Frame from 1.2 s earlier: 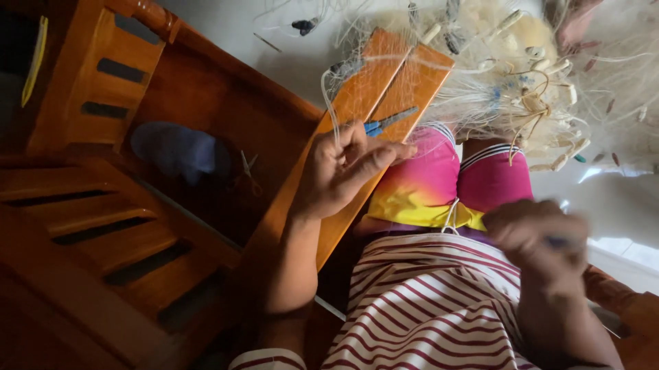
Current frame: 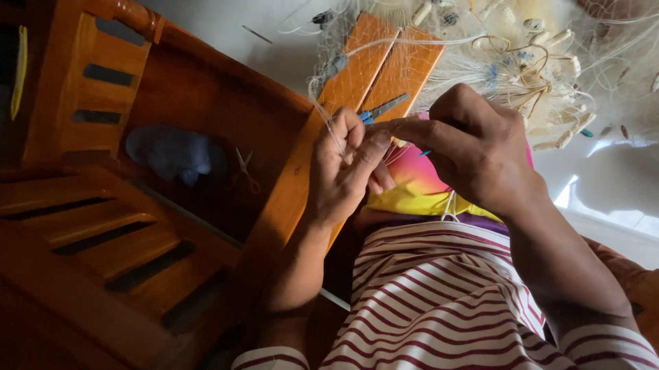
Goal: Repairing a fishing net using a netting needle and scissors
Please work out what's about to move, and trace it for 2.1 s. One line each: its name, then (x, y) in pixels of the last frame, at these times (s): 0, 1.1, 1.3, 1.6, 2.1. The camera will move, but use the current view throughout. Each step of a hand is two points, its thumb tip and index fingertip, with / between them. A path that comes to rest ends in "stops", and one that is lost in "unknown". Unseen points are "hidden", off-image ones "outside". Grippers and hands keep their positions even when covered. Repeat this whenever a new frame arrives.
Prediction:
blue netting needle: (424, 153) (434, 161) (446, 146) (467, 158) (434, 151)
translucent white fishing net: (386, 64) (395, 65) (397, 66) (406, 63) (410, 50)
left hand: (385, 142)/(356, 149) (384, 146)/(384, 131) (373, 148)/(388, 121) (385, 140)/(396, 116) (379, 137)/(380, 127)
right hand: (412, 137)/(393, 124) (387, 159)/(405, 136) (401, 149)/(406, 144) (411, 137)/(441, 127) (399, 136)/(393, 116)

